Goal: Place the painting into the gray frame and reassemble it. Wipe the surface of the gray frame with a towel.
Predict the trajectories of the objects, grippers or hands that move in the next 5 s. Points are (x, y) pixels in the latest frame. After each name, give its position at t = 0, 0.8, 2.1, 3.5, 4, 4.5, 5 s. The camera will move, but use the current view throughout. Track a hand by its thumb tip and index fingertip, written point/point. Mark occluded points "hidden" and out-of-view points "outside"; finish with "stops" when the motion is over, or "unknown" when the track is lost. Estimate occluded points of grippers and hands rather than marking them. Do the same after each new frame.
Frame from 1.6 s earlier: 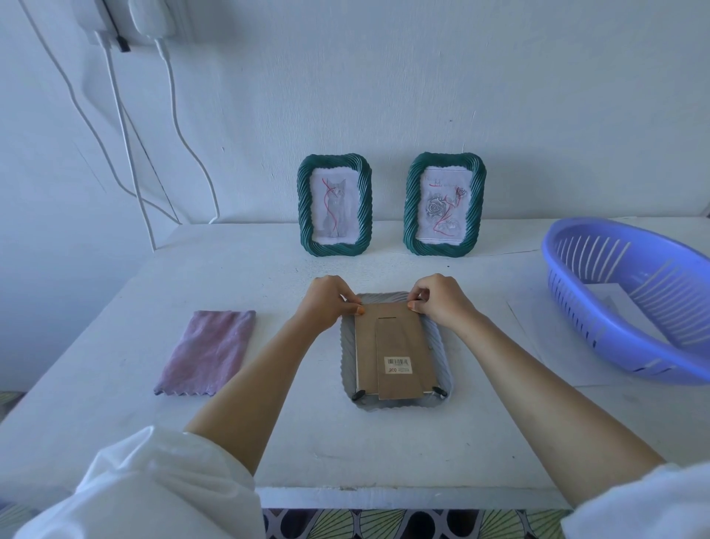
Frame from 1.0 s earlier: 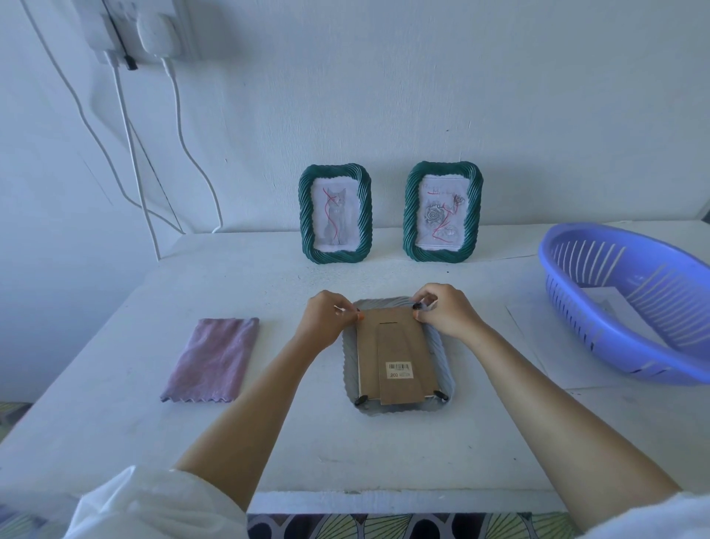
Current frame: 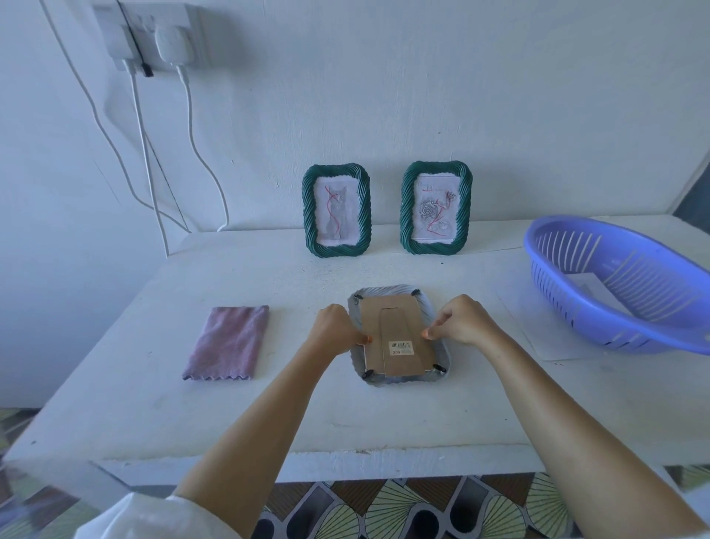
gray picture frame: (398, 336) (447, 302) (385, 331) stops
pink-purple towel: (227, 342) (227, 342) (227, 342) (234, 333) (273, 312) (422, 297) (404, 318)
left hand: (364, 337)/(345, 338) (376, 311)/(375, 307) (344, 316)/(345, 325) (260, 331)/(242, 310) (270, 304)/(283, 291) (393, 282)/(393, 272) (347, 312)/(349, 294)
right hand: (423, 336)/(432, 336) (474, 277)/(478, 275) (414, 328)/(414, 310) (420, 314)/(421, 293) (416, 311)/(420, 292) (420, 266)/(406, 266) (377, 304)/(377, 286)

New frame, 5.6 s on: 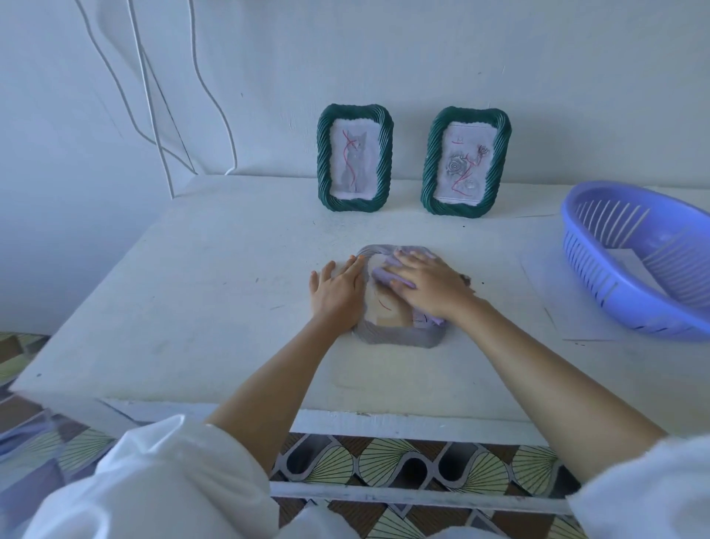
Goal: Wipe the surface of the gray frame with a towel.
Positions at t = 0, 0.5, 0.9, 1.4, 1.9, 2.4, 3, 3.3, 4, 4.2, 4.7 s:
pink-purple towel: (417, 284) (408, 293) (418, 284) (415, 284) (413, 294) (411, 295) (414, 310) (429, 290) (440, 255) (417, 248) (251, 288)
left hand: (356, 272)/(361, 253) (355, 273)/(360, 253) (355, 271)/(362, 252) (355, 272)/(361, 253) (355, 273)/(361, 253) (356, 272)/(361, 253) (354, 272)/(360, 252) (356, 271)/(360, 252) (448, 234)/(414, 206) (426, 240)/(410, 211) (267, 283)/(262, 260)
right hand: (390, 280)/(383, 257) (375, 299)/(367, 274) (388, 274)/(379, 252) (389, 284)/(380, 263) (383, 298)/(372, 275) (379, 297)/(369, 276) (395, 314)/(382, 292) (411, 277)/(402, 260) (456, 217)/(419, 214) (449, 224)/(398, 223) (425, 286)/(432, 259)

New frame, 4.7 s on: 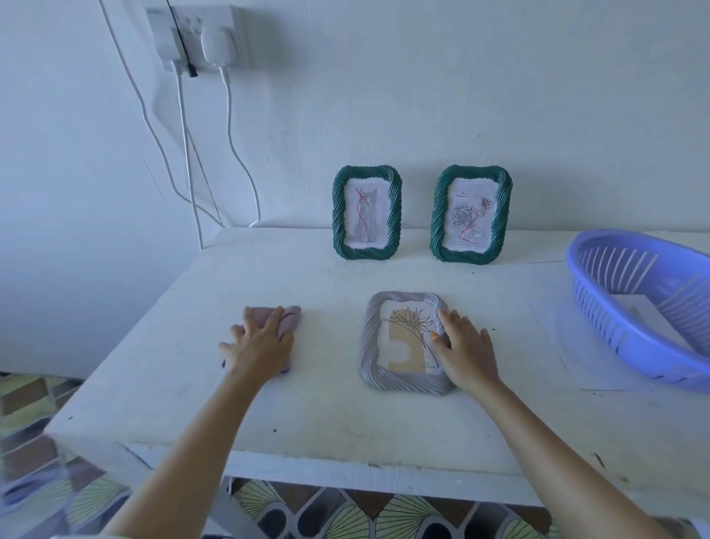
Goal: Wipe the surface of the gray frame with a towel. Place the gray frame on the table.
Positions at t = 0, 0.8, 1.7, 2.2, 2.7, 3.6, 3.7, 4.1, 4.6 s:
gray picture frame: (406, 342) (410, 342) (400, 291) (327, 254) (269, 206) (277, 208) stops
left hand: (284, 329)/(280, 307) (371, 342)/(369, 332) (362, 307)/(357, 273) (295, 272)/(289, 236) (245, 220)/(242, 190) (253, 224)/(251, 196) (251, 225)/(248, 196) (251, 238)/(250, 213) (248, 240)/(248, 215)
right hand: (436, 332)/(442, 305) (436, 337)/(446, 340) (428, 312)/(429, 287) (354, 280)/(344, 238) (293, 231)/(286, 197) (298, 232)/(293, 207) (295, 230)/(295, 210) (299, 235)/(311, 208) (297, 238)/(312, 211)

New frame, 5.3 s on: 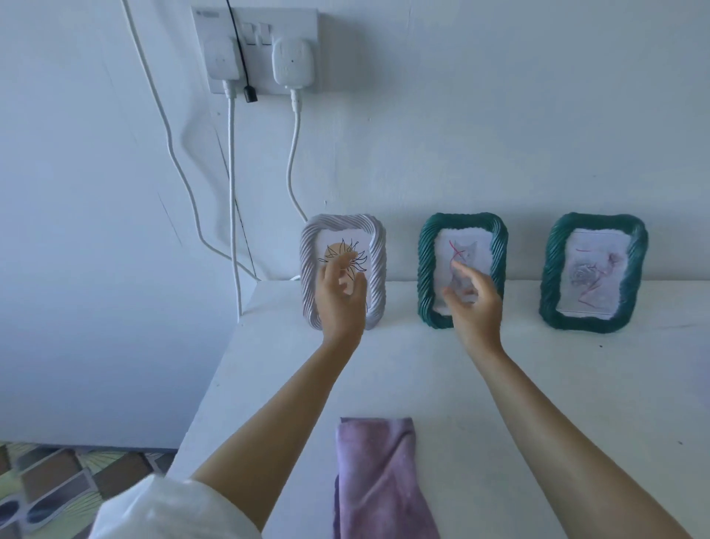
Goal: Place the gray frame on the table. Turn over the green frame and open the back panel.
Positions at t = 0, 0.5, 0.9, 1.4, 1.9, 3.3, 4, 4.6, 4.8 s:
green frame with cat picture: (461, 269) (463, 270) (473, 272) (536, 326) (584, 393) (578, 481) stops
left hand: (358, 274)/(355, 256) (431, 297)/(421, 264) (436, 304)/(429, 265) (482, 364)/(477, 312) (522, 439)/(505, 374) (497, 466)/(515, 450) (484, 393)/(483, 385) (491, 397)/(485, 393) (490, 392)/(487, 395)
right hand: (444, 288)/(451, 263) (498, 292)/(505, 258) (509, 295)/(513, 260) (583, 360)/(595, 312) (646, 435)/(650, 375) (603, 490)/(578, 454) (575, 396)/(559, 383) (565, 402)/(562, 400) (559, 397)/(569, 402)

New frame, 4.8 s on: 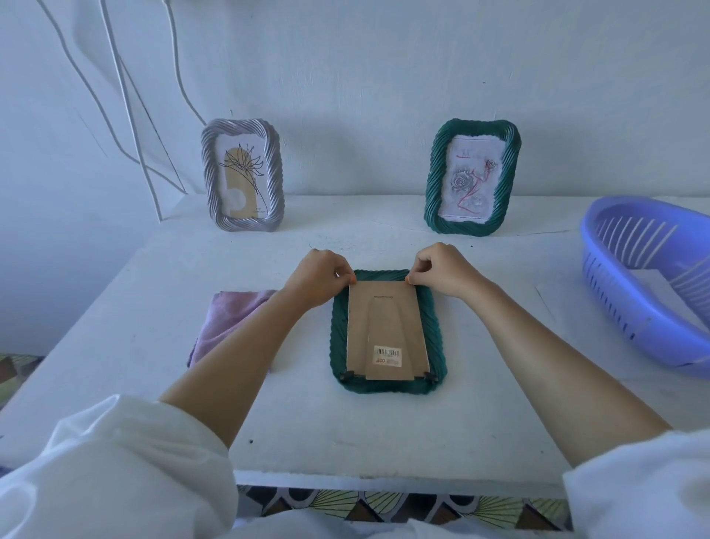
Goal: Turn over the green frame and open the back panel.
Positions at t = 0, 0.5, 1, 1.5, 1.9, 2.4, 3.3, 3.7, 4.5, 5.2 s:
left hand: (350, 274)/(351, 279) (348, 273)/(349, 285) (338, 327)/(339, 330) (347, 372)/(348, 366) (354, 375)/(358, 372) (356, 376)/(362, 371) (356, 363)/(361, 358) (352, 319)/(361, 328) (350, 327)/(356, 329) (353, 327)/(360, 331)
right hand: (409, 280)/(416, 283) (409, 276)/(411, 277) (423, 333)/(419, 330) (428, 381)/(432, 376) (441, 380)/(439, 377) (440, 381)/(434, 377) (438, 377)/(432, 374) (437, 326)/(438, 321) (433, 329)/(435, 328) (434, 325)/(432, 324)

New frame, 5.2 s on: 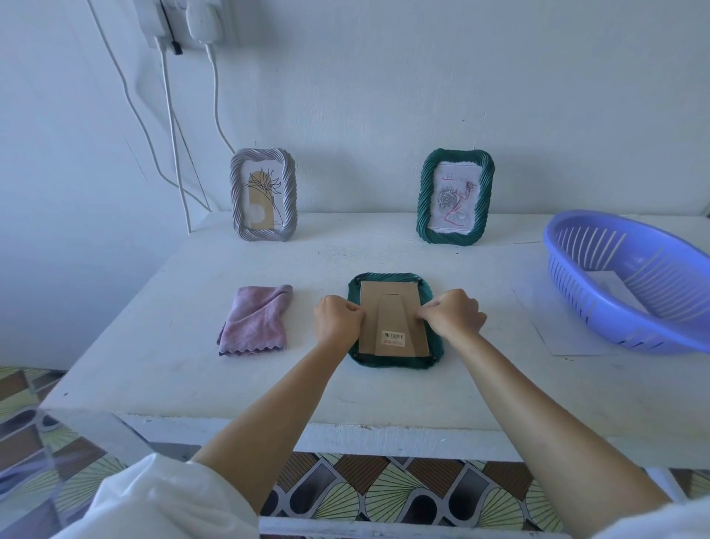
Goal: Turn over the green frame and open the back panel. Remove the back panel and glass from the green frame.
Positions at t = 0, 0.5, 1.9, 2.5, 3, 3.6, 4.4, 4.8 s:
brown cardboard back panel: (393, 318) (392, 316) (391, 306) (386, 308) (384, 307) (383, 305) (311, 309) (316, 313)
left hand: (355, 314)/(361, 316) (356, 312)/(362, 314) (368, 302)/(361, 296) (358, 304)/(355, 291) (355, 302)/(355, 292) (355, 300)/(352, 291) (281, 306)/(288, 297) (288, 304)/(296, 303)
right hand: (424, 314)/(422, 314) (427, 310)/(423, 310) (423, 303)/(420, 298) (416, 317)/(412, 308) (410, 317)/(410, 305) (411, 315)/(407, 305) (407, 322)/(407, 307) (406, 322)/(407, 306)

